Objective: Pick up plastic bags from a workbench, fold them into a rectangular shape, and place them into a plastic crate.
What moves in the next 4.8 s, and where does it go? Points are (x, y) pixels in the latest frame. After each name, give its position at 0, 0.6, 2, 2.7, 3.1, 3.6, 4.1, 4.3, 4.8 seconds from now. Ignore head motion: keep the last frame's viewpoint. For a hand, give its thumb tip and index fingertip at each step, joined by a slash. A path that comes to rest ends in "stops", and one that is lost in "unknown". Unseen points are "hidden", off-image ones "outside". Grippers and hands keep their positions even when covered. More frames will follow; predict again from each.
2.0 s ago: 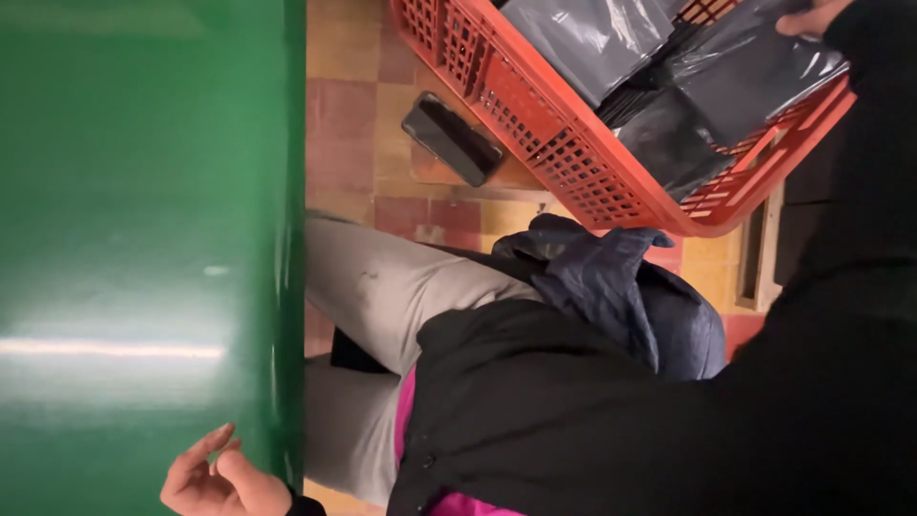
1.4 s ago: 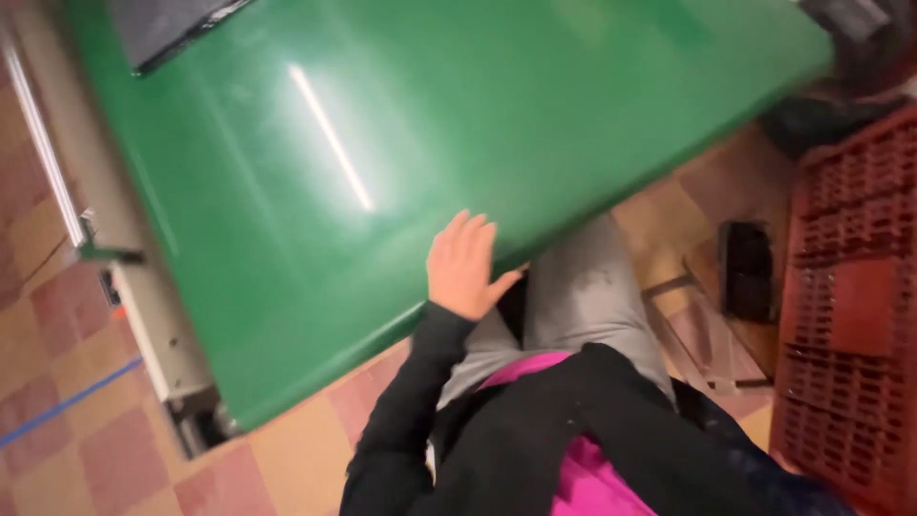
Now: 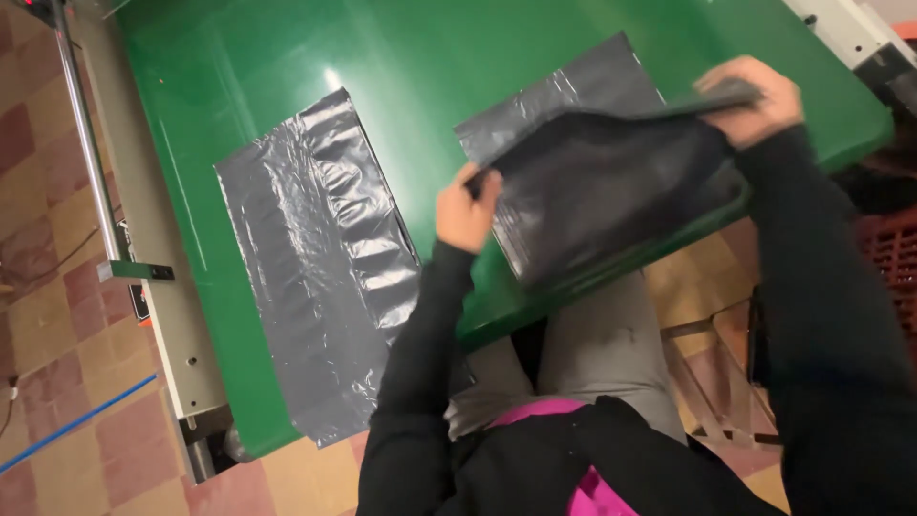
dark gray plastic bag: (595, 179) (597, 174) (612, 219) (642, 233) (615, 234) stops
dark gray plastic bag: (327, 261) (327, 261) (327, 261) (327, 261) (358, 302) (396, 287) (427, 211) (438, 222) (414, 240)
left hand: (497, 174)/(490, 176) (510, 162)/(488, 172) (566, 305)/(560, 298) (592, 237)/(572, 226) (425, 488)/(388, 455) outside/(326, 502) (227, 276)/(235, 270) (273, 264)/(272, 261) (263, 267)/(254, 272)
right hand: (700, 106)/(715, 95) (666, 118)/(685, 81) (596, 299)/(581, 269) (666, 256)/(665, 251) (488, 429)/(469, 404) (497, 396)/(477, 391) (399, 181)/(401, 163) (421, 183)/(428, 170) (391, 181)/(404, 175)

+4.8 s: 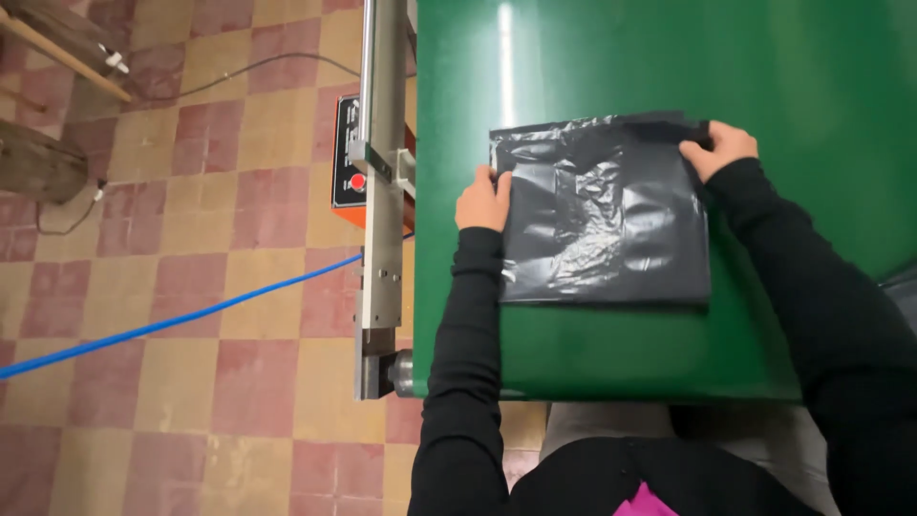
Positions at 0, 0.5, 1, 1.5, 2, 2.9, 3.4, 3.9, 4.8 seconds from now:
dark gray plastic bag: (904, 294) (904, 294) (904, 294) (904, 294) (904, 294) outside outside outside hidden
dark gray plastic bag: (602, 215) (591, 213) (586, 236) (573, 223) (603, 238) (887, 285) (809, 300) outside hidden
left hand: (509, 177)/(492, 179) (507, 179)/(487, 172) (472, 184)/(535, 180) (526, 283)/(521, 263) (584, 218)/(604, 245) outside outside outside outside
right hand: (681, 144)/(692, 144) (646, 138)/(663, 101) (678, 191)/(678, 180) (644, 268)/(643, 254) (661, 283)/(658, 275) outside outside outside outside

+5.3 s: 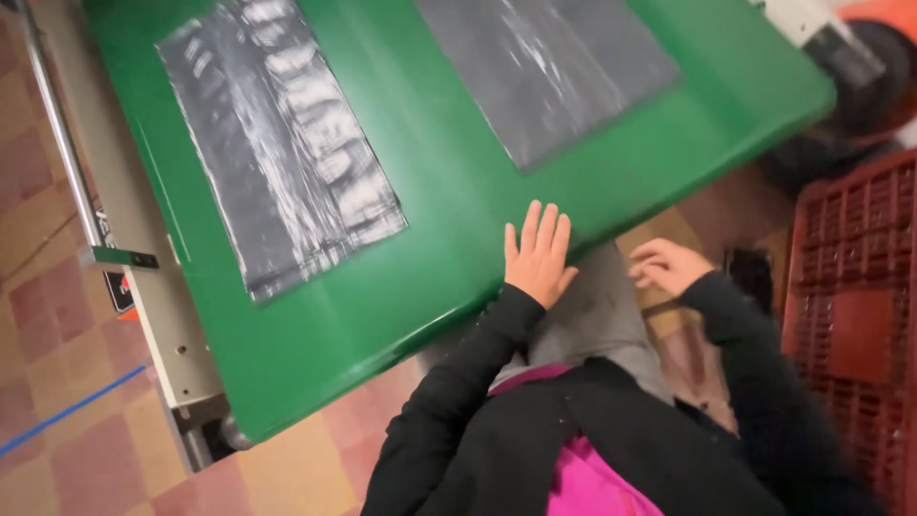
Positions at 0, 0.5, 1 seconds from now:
dark gray plastic bag: (547, 60) (555, 162) (545, 144)
left hand: (573, 270)/(562, 214) (557, 286)/(562, 265) (446, 109)/(430, 105)
right hand: (651, 268)/(640, 255) (727, 210)/(709, 198) (596, 87)/(618, 52)

